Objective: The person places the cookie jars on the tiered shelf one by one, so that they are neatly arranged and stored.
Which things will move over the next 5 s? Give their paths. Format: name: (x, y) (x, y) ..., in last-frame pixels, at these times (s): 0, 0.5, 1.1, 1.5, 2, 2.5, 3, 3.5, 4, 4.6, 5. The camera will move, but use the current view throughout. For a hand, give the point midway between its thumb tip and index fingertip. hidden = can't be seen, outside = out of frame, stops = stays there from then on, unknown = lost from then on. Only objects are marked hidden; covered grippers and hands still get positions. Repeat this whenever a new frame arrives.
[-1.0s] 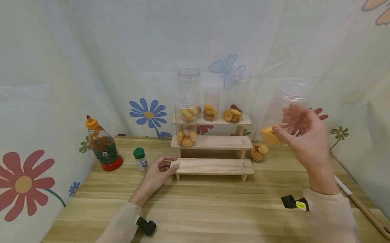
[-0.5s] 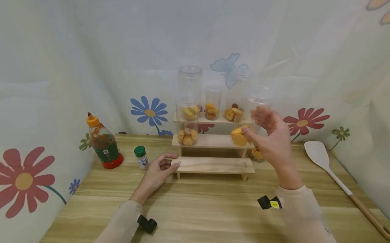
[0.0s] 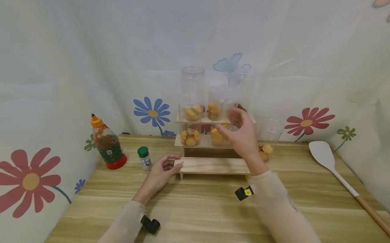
small clear jar of round cookies: (268, 141) (268, 141) (268, 141) (268, 141) (268, 141) (268, 141) (269, 141) (268, 140) (269, 140) (281, 127) (274, 121)
right hand: (218, 118) (212, 121) (218, 123) (243, 119) (271, 117) (270, 122) (264, 130) (260, 137) (260, 138) (270, 126) (264, 120)

